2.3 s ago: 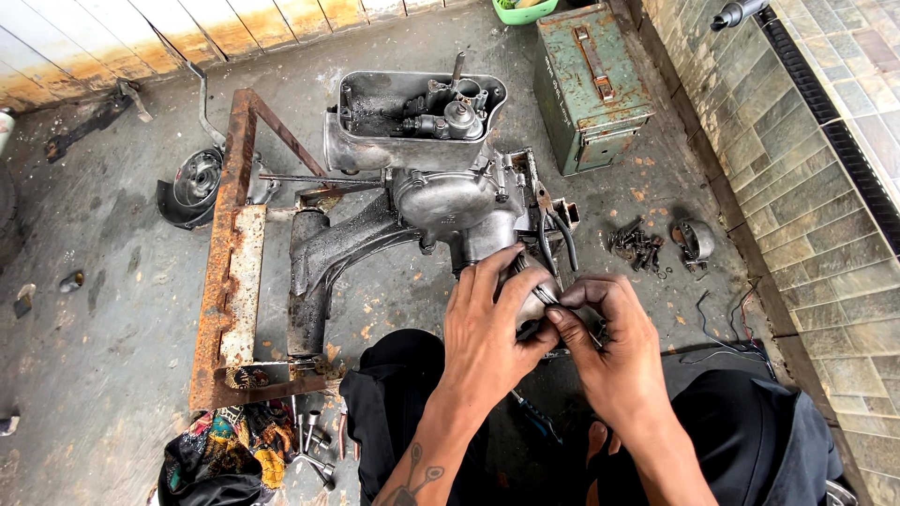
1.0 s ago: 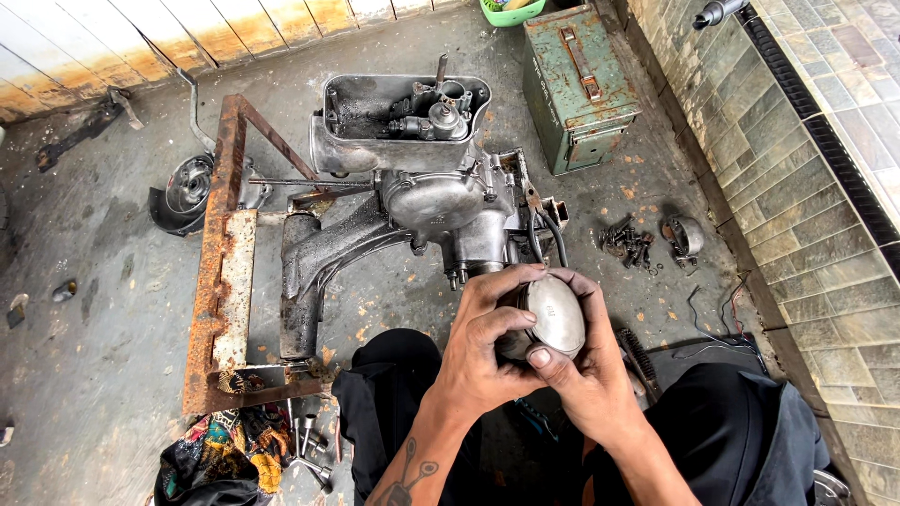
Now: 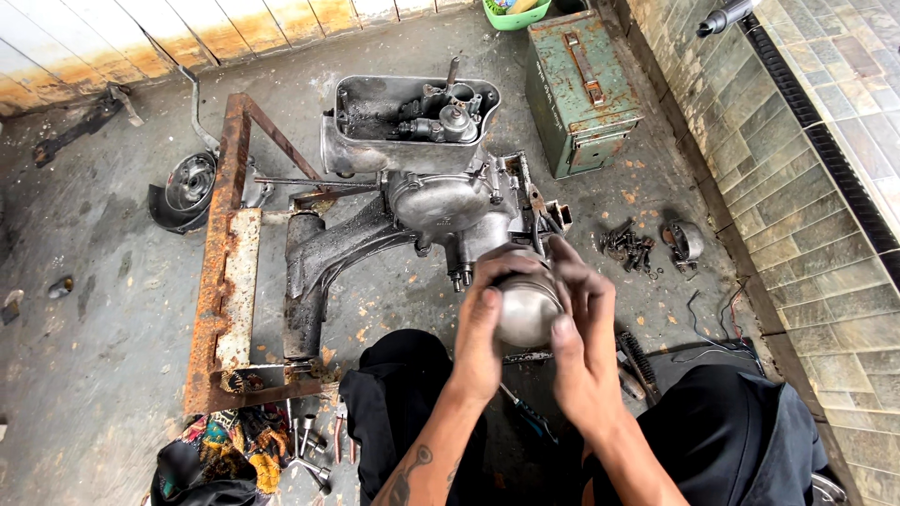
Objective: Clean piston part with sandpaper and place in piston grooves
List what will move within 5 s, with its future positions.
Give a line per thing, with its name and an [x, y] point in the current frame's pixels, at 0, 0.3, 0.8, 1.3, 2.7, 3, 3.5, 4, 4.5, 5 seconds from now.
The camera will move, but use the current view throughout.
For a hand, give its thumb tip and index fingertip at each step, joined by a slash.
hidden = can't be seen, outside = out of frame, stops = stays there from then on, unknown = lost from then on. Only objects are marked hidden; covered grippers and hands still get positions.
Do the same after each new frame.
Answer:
silver metal piston with rings: [523, 302] [536, 311] [544, 324] [546, 328] [508, 313] [511, 314] [520, 325] [512, 331] [498, 337] [504, 338]
left hand: [490, 300]/[531, 274] [521, 311]/[553, 280] [517, 323]/[560, 304] [528, 330]/[569, 324] [469, 279]/[519, 292] [489, 292]/[521, 289] [502, 322]/[537, 321] [497, 309]/[528, 327] stops
right hand: [561, 323]/[559, 275] [578, 323]/[554, 261] [585, 329]/[544, 289] [576, 351]/[545, 307] [546, 325]/[527, 278] [545, 326]/[538, 299] [547, 343]/[540, 289] [549, 330]/[532, 298] [533, 354]/[513, 319] [531, 353]/[516, 322]

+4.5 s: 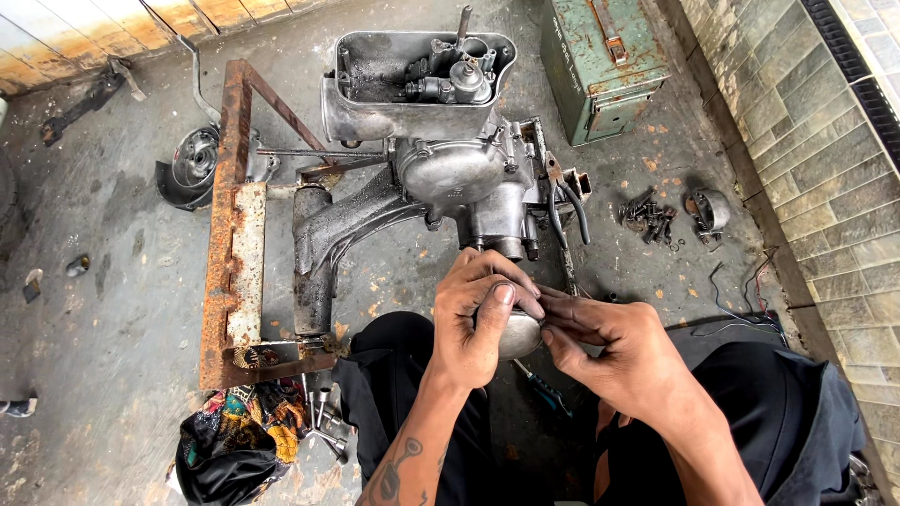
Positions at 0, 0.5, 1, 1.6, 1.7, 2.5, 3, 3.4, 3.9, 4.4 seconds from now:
silver metal piston with rings: [515, 320] [521, 322] [523, 319] [548, 317] [562, 323] [515, 312] [523, 313] [525, 326] [514, 324] [527, 324]
left hand: [504, 289]/[543, 314] [511, 286]/[548, 313] [482, 239]/[541, 275] [507, 264]/[566, 277] [524, 266]/[582, 277] [453, 260]/[558, 266] [483, 257]/[547, 254] [492, 256]/[558, 273] [497, 262]/[542, 276] [510, 282]/[546, 267]
right hand: [551, 338]/[530, 301] [548, 336]/[533, 303] [537, 344]/[530, 291] [637, 292]/[597, 289] [657, 273]/[610, 296] [567, 303]/[571, 272] [564, 306]/[569, 280] [561, 310]/[562, 303] [553, 323]/[568, 307] [564, 318]/[572, 303]

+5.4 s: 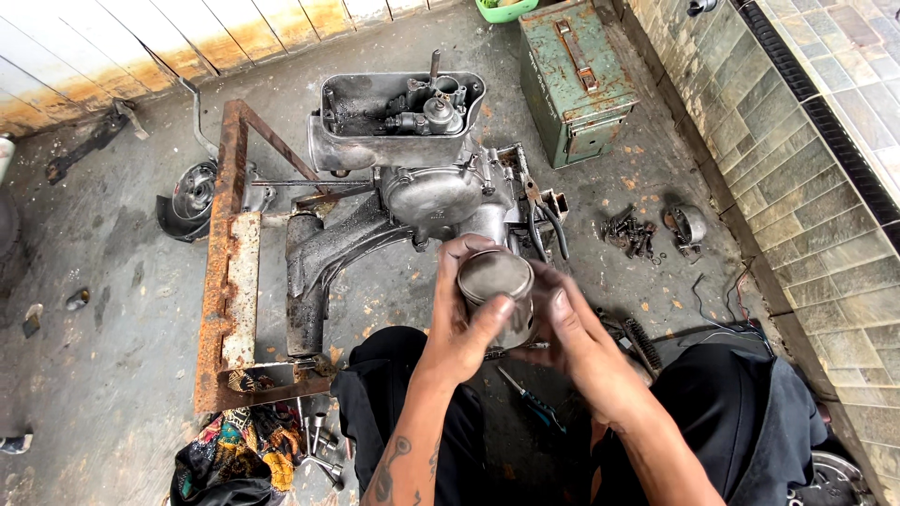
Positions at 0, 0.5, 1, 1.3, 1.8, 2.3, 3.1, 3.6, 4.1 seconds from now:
silver metal piston with rings: [498, 295] [539, 301] [534, 303] [524, 297] [496, 295] [491, 304] [494, 303] stops
left hand: [506, 301]/[491, 250] [478, 311]/[515, 235] [475, 315]/[528, 265] [465, 300]/[517, 246] [516, 343]/[505, 312] [499, 348]/[501, 314] [466, 299]/[492, 296] [473, 308]/[502, 304] [455, 303]/[493, 310]
right hand: [558, 295]/[522, 268] [584, 321]/[553, 254] [585, 337]/[556, 271] [575, 334]/[551, 261] [544, 334]/[550, 322] [542, 337]/[542, 329] [526, 330]/[519, 276] [546, 329]/[521, 301] [530, 337]/[523, 304]

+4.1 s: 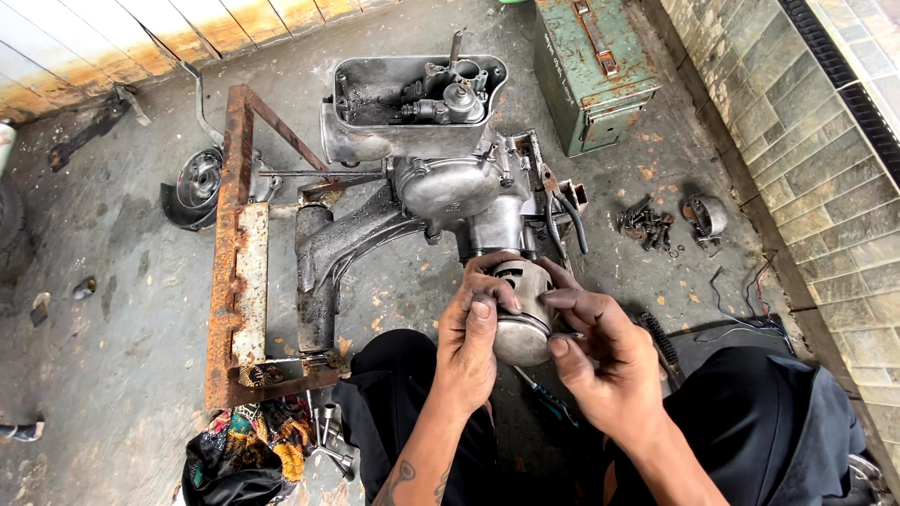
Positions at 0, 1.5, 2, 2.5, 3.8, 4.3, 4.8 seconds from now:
silver metal piston with rings: [520, 311] [553, 328] [545, 310] [515, 329] [523, 322] [520, 308] [556, 291]
left hand: [478, 305]/[516, 311] [552, 381]/[525, 283] [572, 386]/[505, 308] [535, 372]/[519, 286] [562, 351]/[524, 283] [554, 350]/[520, 265] [562, 347]/[521, 243]
right hand: [557, 340]/[548, 304] [582, 384]/[599, 299] [580, 371]/[593, 258] [562, 373]/[570, 292] [576, 324]/[581, 305] [577, 331]/[584, 319] [546, 350]/[594, 285]

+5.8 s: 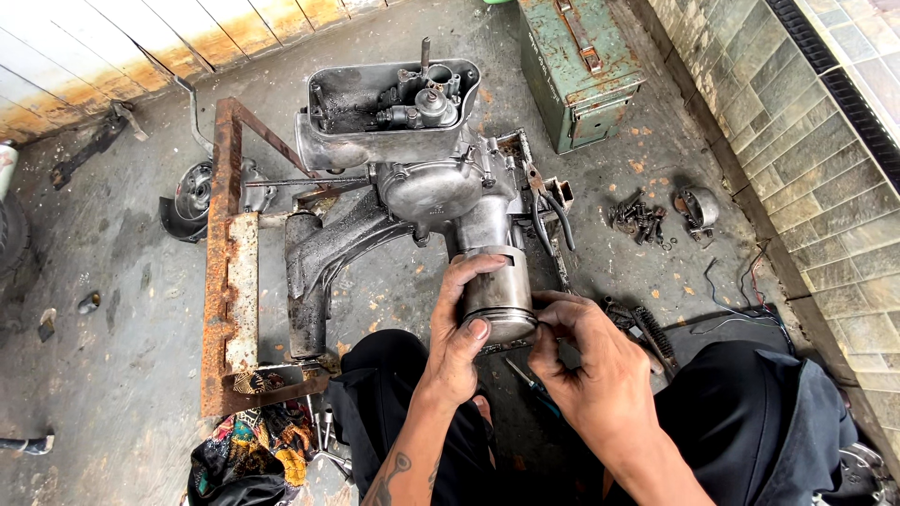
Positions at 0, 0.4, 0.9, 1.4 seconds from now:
silver metal piston with rings: [496, 295] [510, 316] [504, 308] [511, 313]
left hand: [477, 325]/[499, 268] [470, 279]/[534, 273] [495, 315]/[506, 243] [503, 342]/[517, 250]
right hand: [543, 336]/[544, 315] [514, 371]/[521, 310] [527, 329]/[547, 280] [535, 323]/[548, 290]

